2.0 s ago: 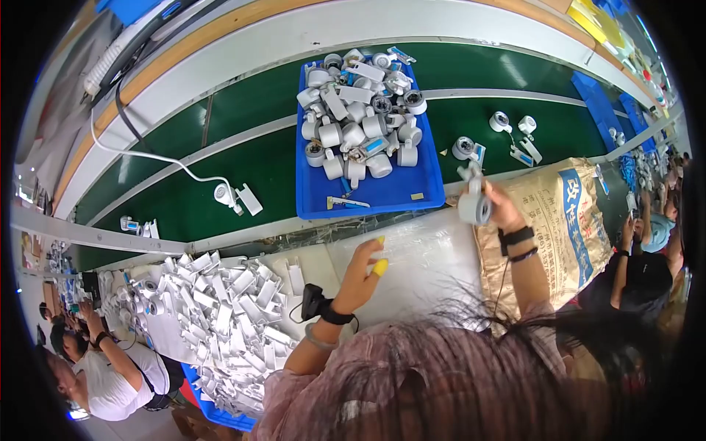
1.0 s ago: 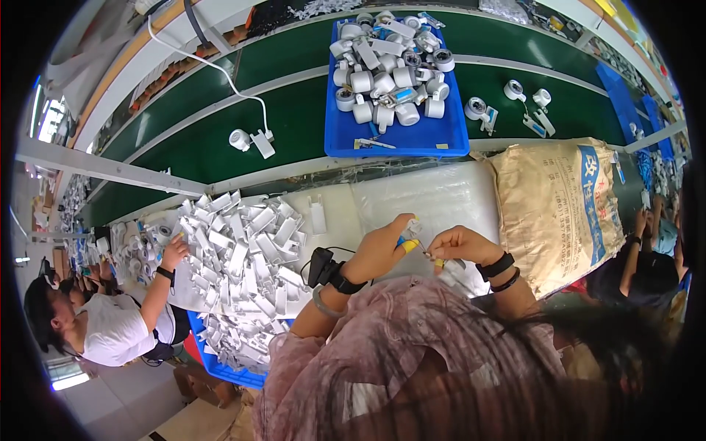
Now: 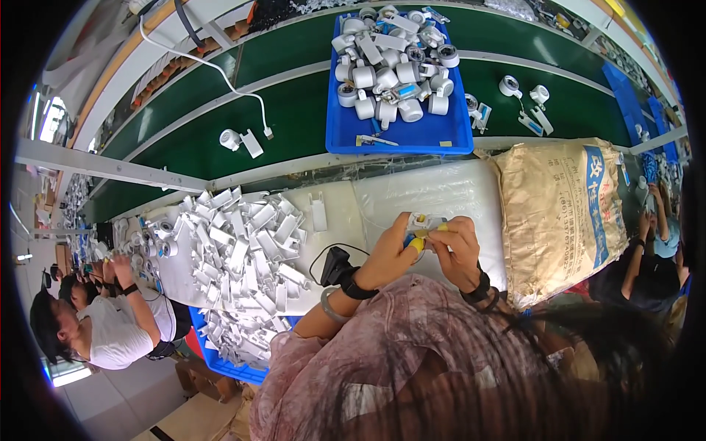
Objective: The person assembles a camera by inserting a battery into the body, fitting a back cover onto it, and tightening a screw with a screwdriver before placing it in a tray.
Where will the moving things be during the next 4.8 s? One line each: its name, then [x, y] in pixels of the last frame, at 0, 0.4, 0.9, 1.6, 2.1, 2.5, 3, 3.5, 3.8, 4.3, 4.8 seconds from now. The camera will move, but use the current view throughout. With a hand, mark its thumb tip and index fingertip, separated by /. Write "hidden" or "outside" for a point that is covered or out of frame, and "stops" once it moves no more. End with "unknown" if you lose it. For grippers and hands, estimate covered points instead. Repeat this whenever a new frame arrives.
white camera body with wired blue battery: [424, 227] [426, 228] [425, 229] [423, 234] [421, 236] [419, 237] [418, 242] [411, 237] [341, 194] [231, 139] [231, 139]
left hand: [412, 244]/[420, 224] [416, 249]/[420, 229] [417, 245]/[426, 228] [414, 250]/[418, 233] [413, 251]/[423, 235] [413, 248]/[417, 240] [413, 263]/[416, 246] [403, 249]/[409, 243] [312, 185]/[314, 175] [294, 183]/[288, 166] [353, 211]/[356, 191]
right hand: [434, 238]/[434, 233] [430, 240]/[432, 234] [432, 239]/[432, 235] [427, 246]/[426, 239] [427, 249]/[427, 244] [424, 248]/[423, 245] [425, 254]/[425, 253] [419, 250]/[416, 246] [465, 164]/[469, 153] [464, 125]/[468, 117] [488, 120]/[489, 123]

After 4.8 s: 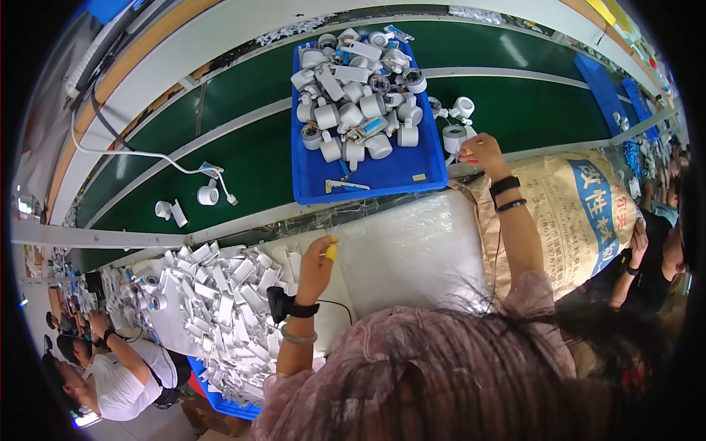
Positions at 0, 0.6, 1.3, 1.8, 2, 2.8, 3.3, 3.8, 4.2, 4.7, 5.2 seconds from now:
white camera body with wired blue battery: [457, 141] [414, 252] [397, 296] [399, 303] [397, 290] [397, 291] [404, 295] stops
left hand: [331, 259]/[331, 238] [410, 289]/[410, 267] [384, 301]/[388, 275] [382, 303]/[392, 288] [383, 290]/[392, 276] [396, 300]/[393, 273] [397, 302]/[400, 281] [402, 309]/[400, 282] [401, 307]/[401, 283] stops
right hand: [464, 145]/[464, 148] [441, 254]/[432, 249] [413, 307]/[405, 305] [407, 320]/[412, 309] [412, 291]/[421, 288] [418, 297]/[414, 292] stops

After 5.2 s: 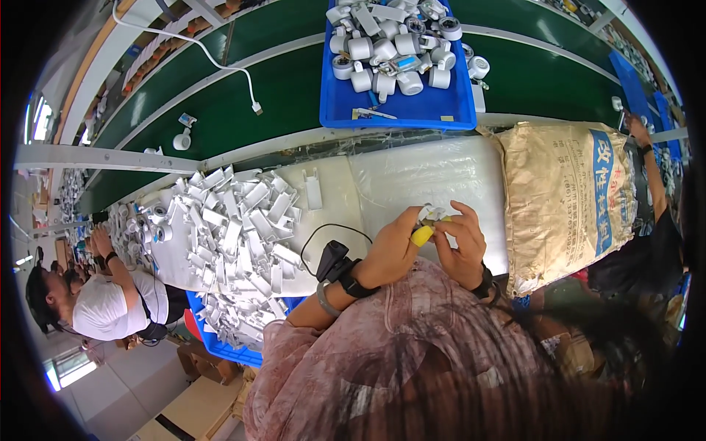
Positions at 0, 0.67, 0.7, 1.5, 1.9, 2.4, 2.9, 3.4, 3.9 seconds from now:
white camera body with wired blue battery: [431, 217] [336, 159] [323, 151] [235, 107] stops
white camera body with wired blue battery: [478, 78] [478, 78] [478, 78] [486, 128] [436, 216] [427, 248] [408, 225] [412, 218] [421, 215]
left hand: [419, 231]/[424, 214] [311, 156]/[319, 152] [296, 148]/[303, 142] [376, 189]/[374, 165] [433, 230]/[433, 193] [428, 242]/[437, 233] [401, 227]/[396, 204] [408, 222]/[411, 215] [408, 217]/[421, 204]
right hand: [436, 230]/[438, 225] [467, 148]/[470, 140] [474, 135]/[477, 126] [499, 114]/[493, 112] [452, 208]/[443, 203] [436, 230]/[433, 221] [430, 247]/[424, 241] [429, 235]/[436, 232] [437, 222]/[437, 214]

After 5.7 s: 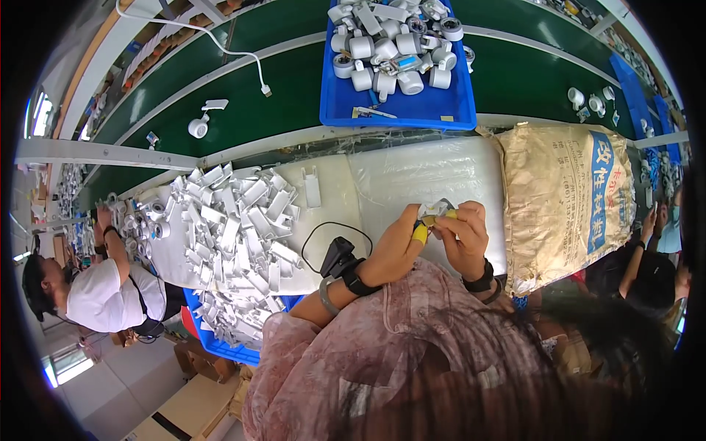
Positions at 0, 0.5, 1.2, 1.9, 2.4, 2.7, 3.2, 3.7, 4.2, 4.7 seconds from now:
white camera body with wired blue battery: [469, 57] [469, 57] [469, 57] [469, 57] [469, 57] [469, 57] [469, 57] [469, 57] [489, 83] [457, 213]
white camera body with wired blue battery: [434, 213] [435, 211] [431, 211] [282, 95] [225, 101] stops
left hand: [415, 230]/[424, 217] [423, 230]/[429, 214] [417, 225]/[423, 219] [267, 141]/[254, 126] [325, 178]/[330, 156] [335, 185]/[340, 164] [368, 207]/[372, 192] [374, 218]/[374, 204] [409, 217]/[410, 201] [447, 201]/[451, 195]
right hand: [437, 225]/[440, 219] [440, 224]/[443, 219] [434, 227]/[435, 222] [472, 96]/[478, 91] [474, 98]/[480, 99] [482, 108]/[485, 106] [480, 122]/[490, 112] [465, 105]/[470, 101] [484, 83]/[481, 90] [457, 224]/[463, 200]

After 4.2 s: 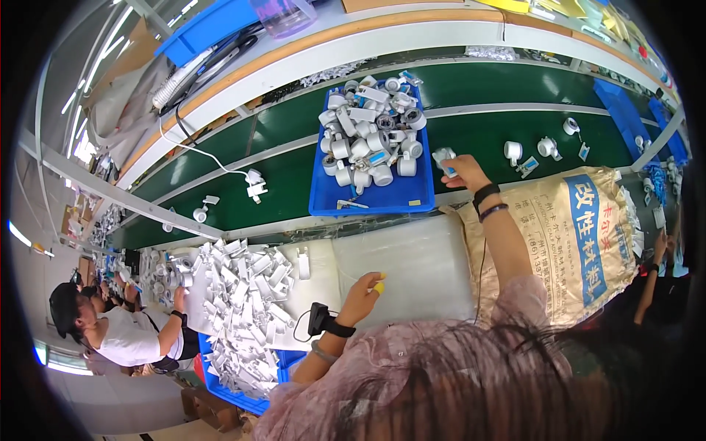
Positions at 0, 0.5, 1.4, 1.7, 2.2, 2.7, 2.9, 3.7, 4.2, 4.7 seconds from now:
white camera body with wired blue battery: [446, 162] [409, 283] [379, 280] [385, 283] [387, 280] [387, 282] [386, 281] [380, 278] [371, 268] [289, 207]
white camera body with wired blue battery: [518, 157] [518, 157] [518, 157] [518, 157] [518, 157] [518, 157] [518, 157] [518, 157] [518, 157] [459, 160]
left hand: [378, 289]/[379, 276] [407, 274]/[413, 269] [382, 282]/[386, 272] [392, 284]/[398, 274] [395, 294]/[400, 277] [396, 297]/[402, 279] [394, 296]/[402, 281] [399, 291]/[404, 285] [357, 268]/[365, 265] [280, 218]/[270, 209]
right hand: [442, 164]/[444, 170] [415, 293]/[423, 273] [412, 286]/[412, 281] [410, 286]/[410, 281] [410, 287]/[410, 283] [411, 290]/[410, 285] [411, 289]/[410, 284] [410, 290]/[409, 285] [409, 266]/[408, 258] [473, 181]/[470, 179]

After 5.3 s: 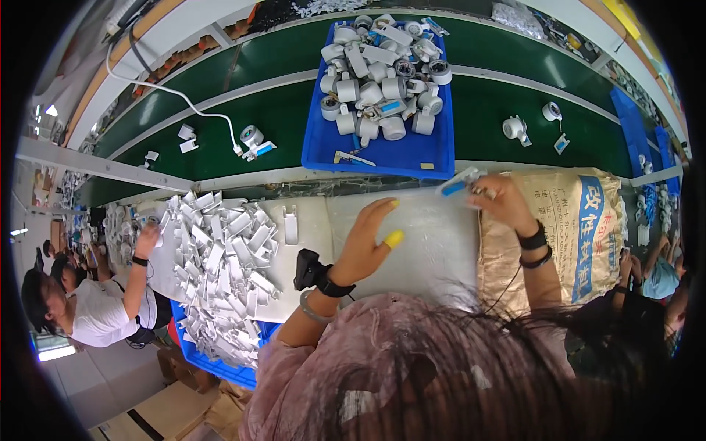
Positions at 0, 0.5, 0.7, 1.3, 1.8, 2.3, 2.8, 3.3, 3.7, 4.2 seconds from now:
white camera body with wired blue battery: [463, 183] [438, 302] [433, 299] [427, 287] [432, 280] [436, 281] [433, 277] [430, 270] [434, 264] [439, 267]
left hand: [394, 233]/[393, 204] [431, 272]/[438, 261] [419, 260]/[430, 252] [412, 265]/[421, 251] [417, 274]/[425, 256] stops
right hand: [468, 204]/[472, 193] [437, 288]/[433, 279] [440, 287]/[436, 276] [436, 271]/[439, 264] [433, 271]/[435, 265] [432, 270]/[436, 266] [433, 269]/[436, 264] [436, 268]/[435, 264] [433, 269]/[435, 263] [435, 272]/[438, 269]

